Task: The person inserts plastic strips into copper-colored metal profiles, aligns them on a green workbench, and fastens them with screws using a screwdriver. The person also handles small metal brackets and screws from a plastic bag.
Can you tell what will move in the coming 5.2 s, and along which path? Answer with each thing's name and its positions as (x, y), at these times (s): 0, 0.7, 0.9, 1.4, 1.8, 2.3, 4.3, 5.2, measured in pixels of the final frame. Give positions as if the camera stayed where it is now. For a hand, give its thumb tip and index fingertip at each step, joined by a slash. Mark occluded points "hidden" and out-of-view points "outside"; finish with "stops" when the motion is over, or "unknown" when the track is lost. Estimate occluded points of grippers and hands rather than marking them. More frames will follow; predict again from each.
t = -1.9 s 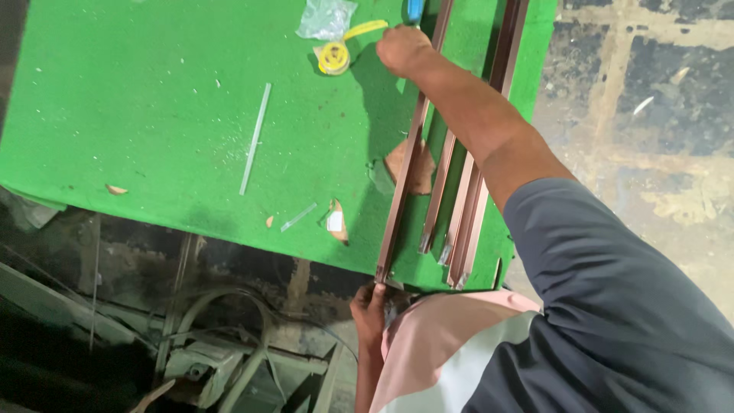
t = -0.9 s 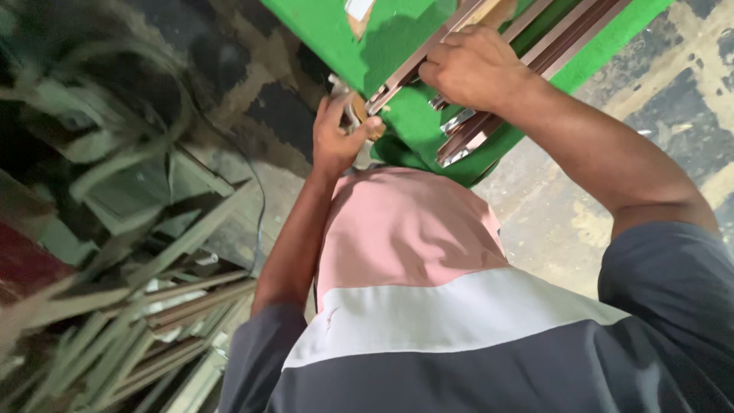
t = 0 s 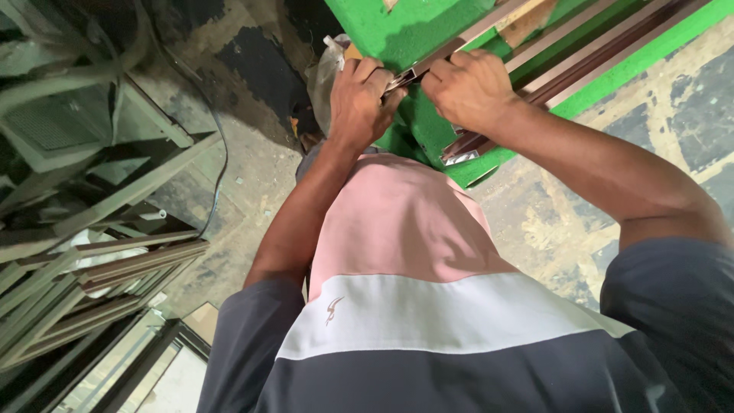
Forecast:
long copper-colored metal profile: (459, 42) (469, 32) (468, 29) (460, 20) (483, 8) (448, 31) stops
left hand: (402, 92)/(392, 79) (404, 93)/(393, 80) (405, 87)/(396, 70) (405, 75)/(397, 60) (406, 80)/(395, 57) (335, 113)/(330, 111) (142, 289)/(143, 283) (203, 175)/(211, 175)
right hand: (438, 95)/(442, 89) (445, 87)/(448, 86) (440, 82)/(446, 79) (470, 49)/(478, 54) (498, 41)/(505, 44) outside outside (265, 184)/(249, 163)

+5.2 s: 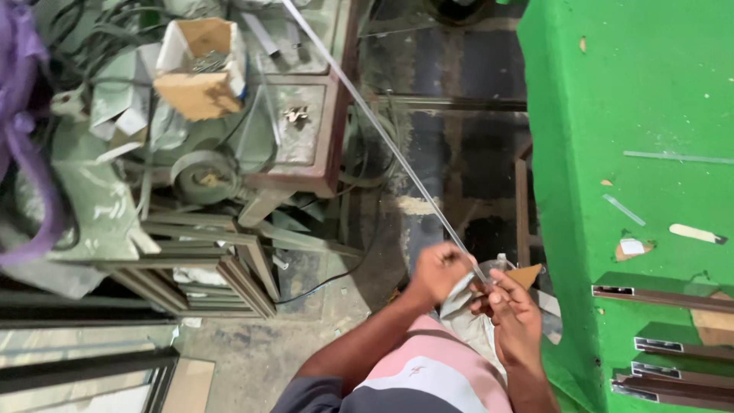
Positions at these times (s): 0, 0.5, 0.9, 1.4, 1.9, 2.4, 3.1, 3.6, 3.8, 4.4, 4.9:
long copper-colored metal profile: (677, 299) (677, 299) (677, 299) (677, 299) (677, 299) (662, 296) (634, 300) stops
long clear plastic strip: (378, 128) (410, 145) (441, 188) (445, 234) (433, 216) (421, 212) (416, 217) (424, 217) (422, 217) (419, 217) (408, 216)
left hand: (470, 260)/(469, 265) (517, 287)/(512, 280) (579, 306)/(564, 299) (553, 291)/(540, 285) (545, 283)/(534, 276) (540, 285)/(525, 282) (542, 288)/(526, 286) (547, 286)/(532, 285) (542, 286)/(528, 286) (572, 298)/(553, 299) (512, 290)/(502, 295)
right hand: (495, 294)/(492, 276) (542, 326)/(541, 321) (608, 380)/(623, 381) outside (678, 359)/(680, 358) (676, 304)/(690, 299) (630, 304)/(649, 302) stops

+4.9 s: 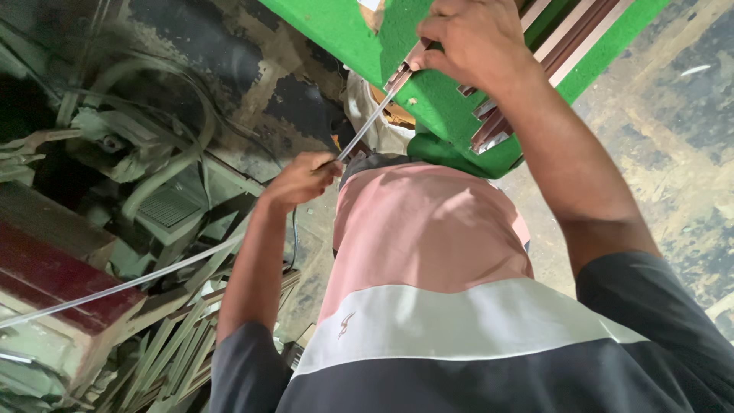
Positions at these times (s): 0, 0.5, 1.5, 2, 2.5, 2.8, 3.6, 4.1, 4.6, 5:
long copper-colored metal profile: (421, 48) (422, 48) (419, 52) (416, 60) (413, 63) (414, 60) outside outside outside outside
long clear plastic strip: (183, 263) (184, 268) (187, 269) (184, 271) (186, 259) (182, 264) (166, 275) (198, 266) (199, 254) (206, 259)
left hand: (339, 166)/(339, 176) (362, 144)/(358, 162) (398, 88)/(396, 109) (348, 158)/(342, 169) (391, 101)/(382, 114) (341, 159)/(337, 173) (341, 156)/(336, 175) (386, 102)/(388, 118) (351, 147)/(344, 163) (390, 100)/(387, 115)
right hand: (420, 67)/(428, 39) (419, 60)/(425, 36) (423, 72)/(423, 52) (422, 75)/(418, 56) (419, 76)/(418, 57) (420, 75)/(419, 61) (418, 80)/(417, 65) stops

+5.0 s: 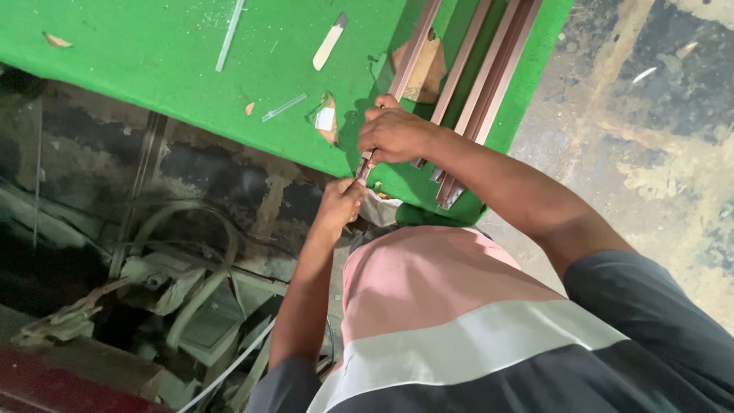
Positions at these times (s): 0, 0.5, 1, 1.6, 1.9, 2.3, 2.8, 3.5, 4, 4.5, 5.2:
long copper-colored metal profile: (409, 60) (420, 35) (427, 12) (430, 10) (429, 25) (365, 156) (396, 90) (403, 73) (429, 17) stops
long clear plastic strip: (235, 364) (350, 204) (357, 185) (358, 177) (350, 209) (170, 406) (184, 385) (216, 367) (351, 198) (356, 177) (355, 181)
left hand: (362, 186)/(363, 198) (340, 227)/(339, 243) (352, 196)/(356, 212) (356, 184)/(360, 194) (336, 227)/(339, 240) (348, 210)/(348, 226) (335, 228)/(338, 241) (356, 193)/(357, 210) (348, 223)/(344, 235) (356, 183)/(359, 194) (353, 191)/(355, 202)

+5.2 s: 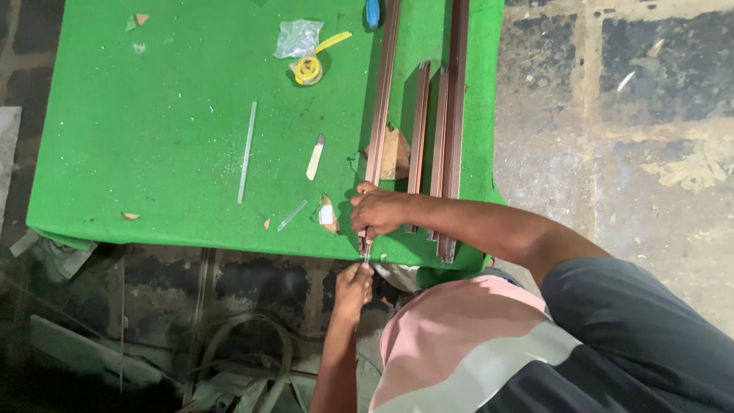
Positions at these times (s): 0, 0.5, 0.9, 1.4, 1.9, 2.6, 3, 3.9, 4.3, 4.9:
long copper-colored metal profile: (381, 115) (381, 102) (383, 95) (384, 95) (382, 95) (375, 127) (369, 164) (364, 203) (359, 216) (353, 221)
long clear plastic strip: (366, 258) (364, 272) (367, 253) (366, 268) (365, 252) (366, 255) outside outside outside outside
white-handled cutter blade: (315, 158) (315, 158) (315, 158) (315, 158) (315, 158) (315, 158) (314, 160) (379, 243) (384, 258) (377, 260)
left hand: (366, 268)/(371, 278) (359, 294)/(366, 305) (365, 262)/(371, 273) (360, 294)/(365, 305) (365, 258)/(371, 269) (368, 262)/(373, 275) (372, 258)/(379, 267) stops
right hand: (371, 243)/(369, 236) (372, 242)/(366, 235) (370, 243)/(366, 236) (372, 242)/(366, 237) (370, 242)/(365, 237) (373, 245)/(367, 238) (327, 172)/(319, 166) (395, 241)/(392, 237) (393, 257)/(397, 253) (389, 259)/(385, 254)

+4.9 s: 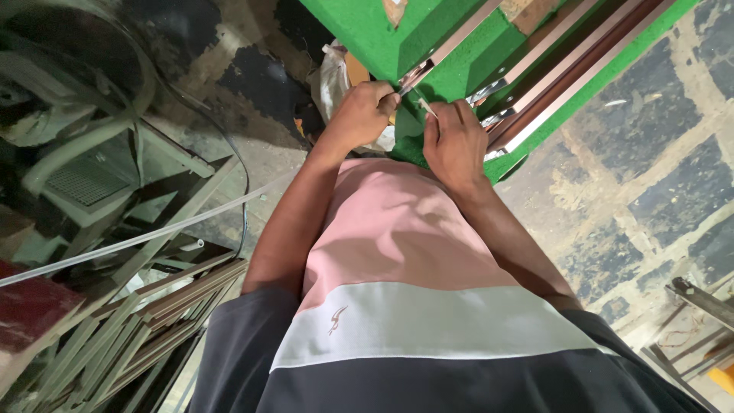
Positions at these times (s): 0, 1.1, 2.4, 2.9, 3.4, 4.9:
long copper-colored metal profile: (454, 41) (454, 41) (454, 41) (454, 41) outside outside
long clear plastic strip: (155, 234) (154, 227) (130, 250) (122, 150) (121, 119) hidden
white-handled cutter blade: (427, 108) (402, 94) hidden (459, 94) (508, 11) hidden
left hand: (396, 97)/(390, 104) (386, 103)/(393, 101) (399, 113)/(393, 116) (353, 95)/(346, 88) (438, 32)/(422, 5) (433, 58)/(443, 3)
right hand: (430, 115)/(431, 106) (412, 114)/(404, 94) (410, 108)/(401, 93) (461, 106)/(470, 95) (508, 24)/(516, 6) outside

